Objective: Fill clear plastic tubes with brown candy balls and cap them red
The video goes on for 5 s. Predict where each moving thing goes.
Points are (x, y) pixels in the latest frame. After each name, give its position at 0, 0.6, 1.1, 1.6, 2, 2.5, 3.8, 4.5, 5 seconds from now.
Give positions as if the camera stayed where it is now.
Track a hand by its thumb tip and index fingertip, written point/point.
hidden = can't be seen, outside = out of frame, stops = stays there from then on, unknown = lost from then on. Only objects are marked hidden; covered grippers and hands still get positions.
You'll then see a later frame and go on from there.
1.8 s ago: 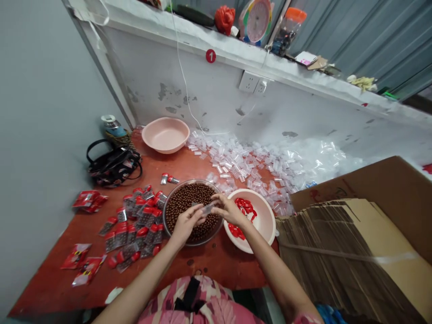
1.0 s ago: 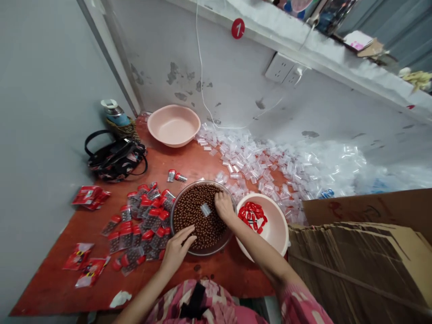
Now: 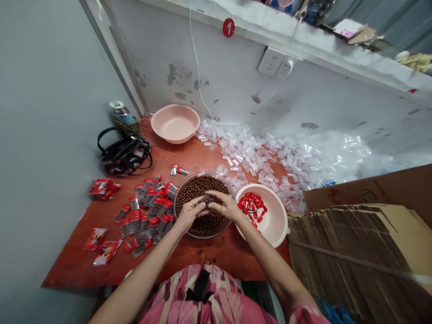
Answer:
clear plastic tube: (205, 200) (207, 206) (213, 202) (211, 206) (217, 206) (219, 203) (224, 217) (226, 213) (224, 213)
red plastic cap: hidden hidden hidden hidden hidden hidden (231, 215) (233, 207) (229, 208)
left hand: (204, 204)/(207, 196) (205, 205)/(208, 199) (209, 202)/(210, 197) (211, 208)/(211, 204) (213, 207)/(215, 203) (220, 206)/(220, 201) (224, 220)/(226, 212) stops
right hand: (211, 205)/(207, 192) (214, 210)/(212, 206) (221, 198)/(215, 195) (219, 208)/(215, 207) (228, 205)/(224, 203) (257, 213)/(256, 212) (236, 222)/(233, 216) (238, 216)/(235, 208) (234, 218)/(230, 212)

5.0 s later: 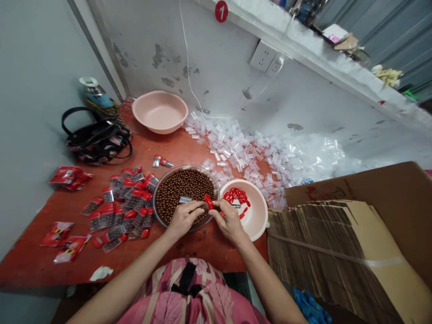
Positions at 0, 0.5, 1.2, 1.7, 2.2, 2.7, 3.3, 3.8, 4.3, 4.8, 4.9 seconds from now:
clear plastic tube: (204, 207) (203, 209) (197, 210) (196, 210) (191, 203) (192, 207) (197, 210) (194, 207) (197, 214) (199, 208) (198, 207)
red plastic cap: (209, 202) (208, 204) (202, 207) (202, 206) (196, 197) (197, 202) (201, 204) (200, 205) (203, 213) (204, 206) (203, 205)
left hand: (203, 210)/(208, 205) (203, 212)/(209, 209) (200, 216)/(204, 213) (192, 212)/(197, 205) (186, 203)/(190, 197) (186, 208)/(190, 201) (191, 211)/(197, 204) (191, 209)/(196, 203) (193, 216)/(201, 208) (197, 211)/(203, 203) (196, 211)/(203, 203)
right hand: (213, 212)/(210, 206) (212, 212)/(210, 208) (205, 223)/(191, 196) (199, 203)/(200, 194) (203, 196)/(203, 200) (198, 211)/(197, 200) (207, 206)/(202, 200) (205, 211)/(200, 204) (206, 217)/(203, 213) (208, 212)/(204, 207) (208, 212)/(203, 207)

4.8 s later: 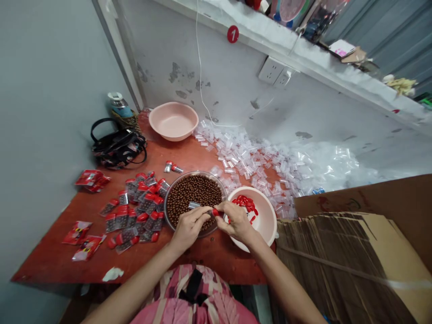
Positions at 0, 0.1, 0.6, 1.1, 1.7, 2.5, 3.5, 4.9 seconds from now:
clear plastic tube: (210, 213) (209, 213) (208, 203) (215, 215) (201, 212) hidden hidden hidden
clear plastic tube: (194, 205) (194, 205) (194, 205) (194, 205) (193, 205) (192, 205) hidden (203, 214)
red plastic cap: (215, 212) (214, 211) (211, 199) (217, 211) (203, 205) hidden hidden hidden
left hand: (208, 216)/(215, 209) (208, 216)/(214, 208) (204, 202)/(207, 195) (207, 212)/(212, 206) (196, 209)/(199, 202) (171, 213)/(173, 205) (186, 211)/(186, 209) (201, 215)/(201, 207)
right hand: (219, 218)/(215, 213) (218, 218)/(214, 213) (219, 204)/(219, 193) (226, 209)/(222, 205) (208, 203)/(201, 203) (194, 209)/(195, 202) (206, 196)/(203, 197) (210, 216)/(206, 207)

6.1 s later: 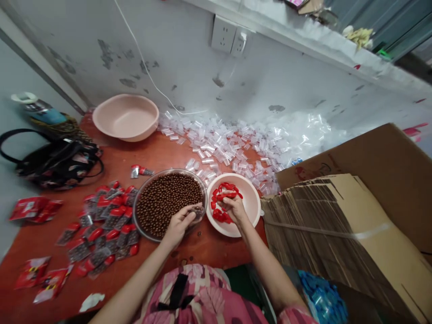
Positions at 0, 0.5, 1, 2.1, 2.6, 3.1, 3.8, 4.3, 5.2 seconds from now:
clear plastic tube: (197, 211) (193, 218) (187, 217) (165, 211) (165, 212) (171, 219) (149, 204) (137, 192) (157, 186)
red plastic cap: (221, 200) (200, 214) (195, 220) (171, 209) (167, 206) (174, 214) (152, 200) (139, 187) (157, 180)
left hand: (194, 214)/(198, 205) (189, 222)/(193, 212) (183, 222)/(189, 210) (166, 213)/(172, 204) (162, 211)/(167, 201) (169, 219)/(174, 209) (145, 208)/(147, 199) (136, 192)/(139, 187) (153, 185)/(156, 181)
right hand: (223, 199)/(225, 193) (204, 220)/(203, 213) (200, 222)/(191, 210) (174, 213)/(169, 205) (174, 214)/(171, 195) (178, 211)/(171, 209) (177, 179)/(174, 180) (165, 166)/(162, 164) (164, 171)/(158, 180)

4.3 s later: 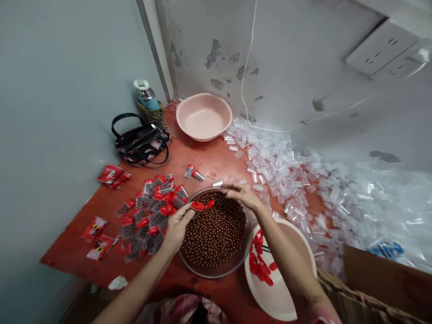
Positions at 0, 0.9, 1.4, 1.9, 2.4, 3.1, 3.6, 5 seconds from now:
clear plastic tube: (195, 211) (214, 211) (196, 202) (183, 199) hidden hidden hidden hidden
red plastic cap: (198, 206) (216, 204) (198, 194) (182, 191) hidden hidden hidden hidden
clear plastic tube: hidden hidden hidden (245, 192) (228, 234) (229, 227) hidden (228, 268)
clear plastic tube: hidden hidden hidden (238, 189) (219, 222) (203, 219) (218, 209) (218, 209)
left hand: (195, 211)/(196, 202) (211, 209)/(212, 201) (193, 202)/(192, 195) (192, 215)/(191, 203) (218, 241)/(216, 232) (197, 240)/(199, 226) (186, 237)/(189, 223) (230, 277)/(230, 257)
right hand: (229, 192)/(225, 185) (227, 197)/(216, 202) (245, 185)/(240, 182) (246, 195)/(247, 186) (232, 237)/(227, 224) (235, 231)/(231, 220) (211, 237)/(207, 227) (280, 245)/(280, 242)

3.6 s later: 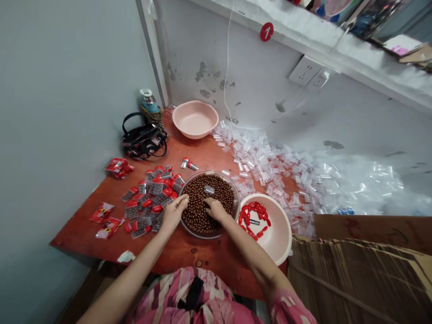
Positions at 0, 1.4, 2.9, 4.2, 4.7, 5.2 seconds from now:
clear plastic tube: hidden (219, 218) (224, 228) (212, 208) hidden hidden
clear plastic tube: (210, 190) (210, 190) (210, 190) (210, 190) (210, 190) (203, 199)
red plastic cap: hidden hidden (233, 227) (216, 199) (167, 188) (167, 188)
left hand: (186, 200)/(188, 194) (221, 221)/(221, 214) (227, 229)/(233, 229) (211, 206)/(212, 201) (165, 193)/(164, 190) (160, 197)/(161, 191)
right hand: (206, 209)/(202, 202) (262, 214)/(262, 213) (235, 233)/(230, 220) (210, 220)/(220, 194) (211, 192)/(209, 185) (204, 202)/(202, 195)

